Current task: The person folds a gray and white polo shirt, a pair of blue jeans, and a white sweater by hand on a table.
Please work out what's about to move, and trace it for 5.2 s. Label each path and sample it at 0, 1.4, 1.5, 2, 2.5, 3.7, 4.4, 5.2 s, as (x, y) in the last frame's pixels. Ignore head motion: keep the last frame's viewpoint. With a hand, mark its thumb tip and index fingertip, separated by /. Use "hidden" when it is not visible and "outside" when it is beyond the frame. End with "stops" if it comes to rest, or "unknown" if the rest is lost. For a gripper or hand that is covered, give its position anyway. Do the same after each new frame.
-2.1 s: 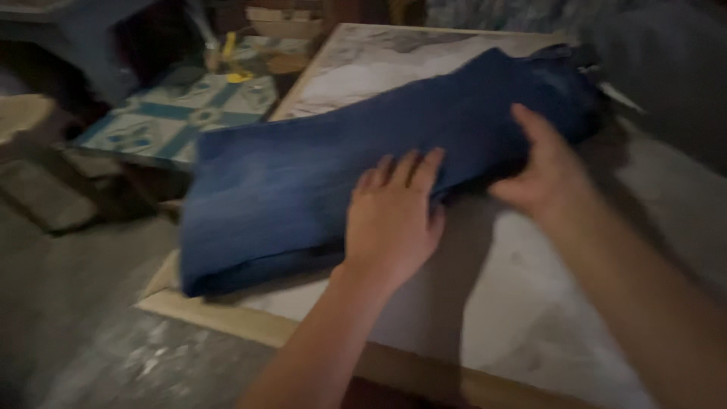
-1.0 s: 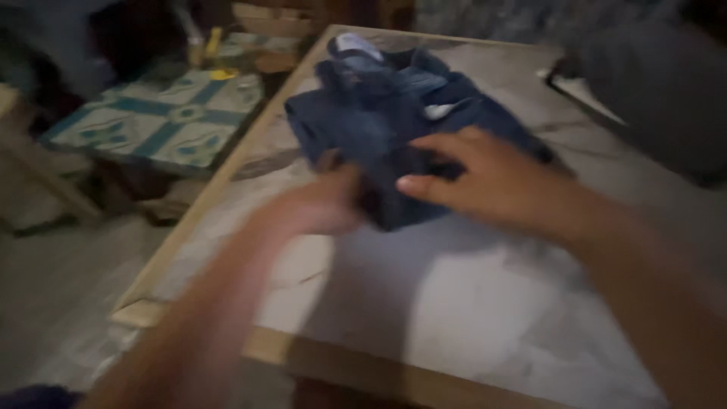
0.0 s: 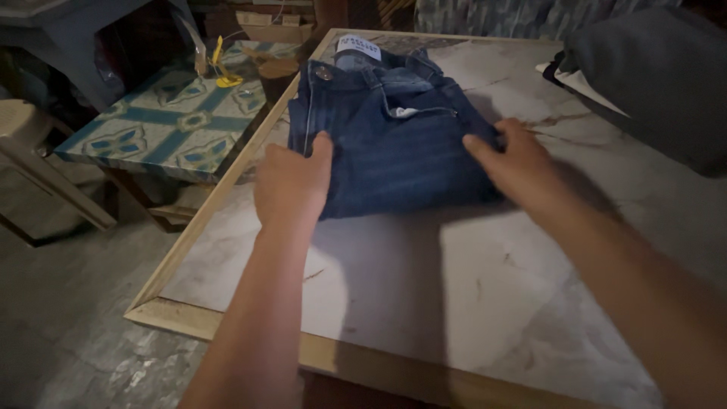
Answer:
blue jeans: (392, 134) (631, 39) (582, 87) (529, 58) (413, 34) (442, 15) (442, 15) (414, 25)
folded gray and white polo shirt: (647, 85) (647, 85) (647, 85) (537, 121) (415, 82) (435, 75) (435, 75) hidden
white knit sweater with rainbow sleeves: hidden outside outside outside hidden outside outside (572, 127)
left hand: (321, 132)/(282, 146) (525, 33)/(509, 28) (506, 87)/(486, 82) (466, 120)/(439, 60) (397, 110)/(351, 70) (641, 108)/(600, 101) (607, 120)/(596, 120) (422, 70)/(387, 46)
right hand: (471, 140)/(497, 128) (574, 178)/(559, 168) (635, 172)/(610, 182) (585, 111)/(609, 103) (465, 75)/(476, 63) outside (590, 152)/(578, 169) (667, 84)/outside

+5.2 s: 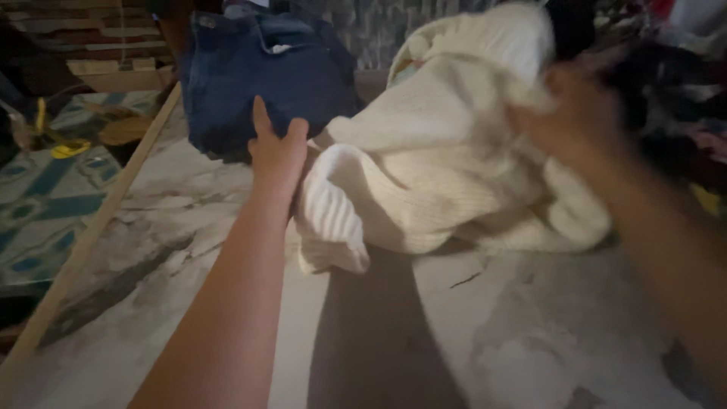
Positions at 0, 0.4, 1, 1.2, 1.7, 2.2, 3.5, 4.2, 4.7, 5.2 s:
blue jeans: (267, 82) (270, 81) (247, 86) stops
white knit sweater with rainbow sleeves: (454, 153) (406, 192) (372, 251) (336, 251) (312, 281) (259, 264) (187, 296) (351, 240) (357, 241) (327, 205)
black garment: (613, 74) (613, 74) (445, 111) (455, 97) (610, 95) (660, 188) stops
white garment with black lettering: hidden hidden hidden (578, 218) (611, 226) (544, 201) hidden (672, 219) stops
left hand: (295, 121)/(252, 98) (314, 107)/(266, 89) (308, 171)/(304, 136) (237, 188)/(234, 164) (326, 186)/(264, 137) (358, 233)/(345, 209) (215, 138)/(198, 144) (286, 204)/(263, 183) (206, 158)/(211, 144) (321, 164)/(293, 151)
right hand: (521, 107)/(569, 56) (435, 212)/(443, 178) (436, 167)/(423, 75) (473, 139)/(464, 82) (613, 60)/(657, 38) (560, 168)/(571, 142) (316, 319)/(303, 261) (521, 162)/(499, 149) (508, 136)/(463, 129) (438, 71)/(428, 80)

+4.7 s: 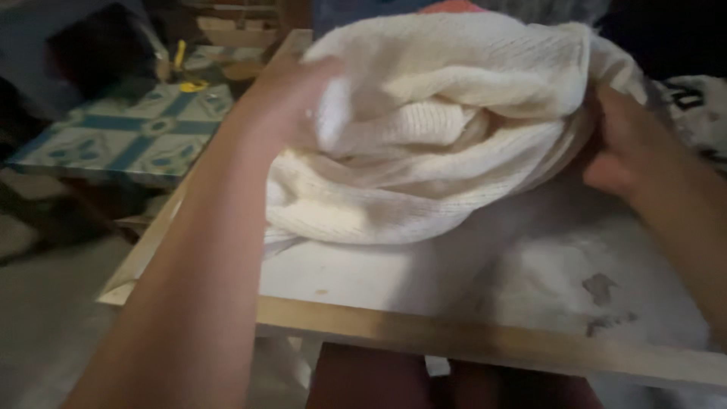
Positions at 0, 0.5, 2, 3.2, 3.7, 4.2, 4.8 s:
white knit sweater with rainbow sleeves: (437, 131) (412, 111) (404, 159) (359, 150) (323, 150) (329, 160) (328, 159)
left hand: (339, 55)/(331, 59) (416, 76)/(389, 75) (500, 37)/outside (296, 63)/(235, 26) (406, 60)/(395, 55) (419, 86)/(376, 70) (369, 81)/(395, 74)
right hand: (573, 68)/(534, 69) (522, 18)/(509, 31) (419, 67)/(413, 48) outside (467, 58)/(457, 36) (457, 79)/(447, 75) (470, 73)/(449, 73)

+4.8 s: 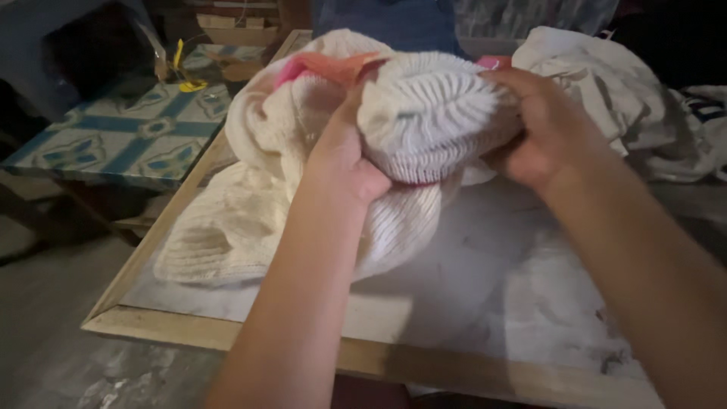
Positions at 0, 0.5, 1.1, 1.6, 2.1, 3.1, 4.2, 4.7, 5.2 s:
white knit sweater with rainbow sleeves: (335, 165) (336, 160) (364, 166) (391, 189) (415, 187) (434, 185) (431, 177) (371, 174) (361, 186)
left hand: (380, 83)/(409, 74) (402, 41)/(441, 48) (291, 91)/(274, 104) (337, 100)/(318, 85) (338, 84)/(346, 83) (289, 118)/(281, 109) (338, 93)/(322, 77) (279, 82)/(257, 58) (441, 46)/(439, 14)
right hand: (492, 74)/(469, 74) (471, 84)/(476, 34) (615, 75)/(672, 31) (459, 113)/(467, 101) (488, 112)/(497, 102) (649, 94)/(610, 84) (703, 44)/(643, 52) (537, 115)/(563, 54) (365, 214)/(348, 208)

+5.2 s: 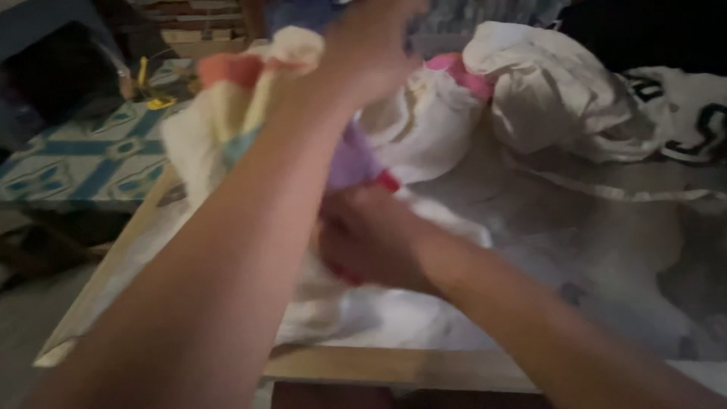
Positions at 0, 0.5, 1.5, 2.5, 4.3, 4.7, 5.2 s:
white knit sweater with rainbow sleeves: (335, 193) (332, 206) (421, 166) (429, 190) (404, 187) (399, 189) (388, 195)
left hand: (402, 52)/(398, 22) (343, 155)/(334, 145) (412, 39)/(405, 12) (435, 59)/(417, 63) (391, 65)/(351, 53) (400, 78)/(381, 35) (358, 49)/(361, 57)
right hand: (340, 221)/(323, 217) (457, 119)/(471, 100) outside (559, 28)/(523, 24) (519, 37)/(507, 31) (464, 74)/(475, 72) (496, 66)/(499, 49)

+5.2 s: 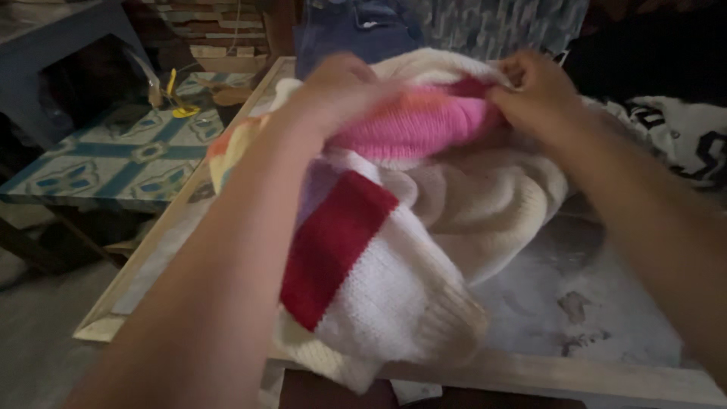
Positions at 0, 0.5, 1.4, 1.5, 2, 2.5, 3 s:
white knit sweater with rainbow sleeves: (392, 204) (402, 204) (371, 191) (361, 188) (339, 182) (332, 190) (422, 149)
left hand: (369, 73)/(372, 80) outside (371, 96)/(358, 98) (330, 90)/(320, 95) (303, 94)/(298, 90) (238, 123)/(186, 102) (237, 123)/(260, 129)
right hand: (494, 91)/(497, 77) (436, 108)/(414, 81) (447, 110)/(448, 81) (479, 90)/(484, 61) (587, 68)/(628, 28) (320, 267)/(314, 182) (510, 135)/(512, 123)

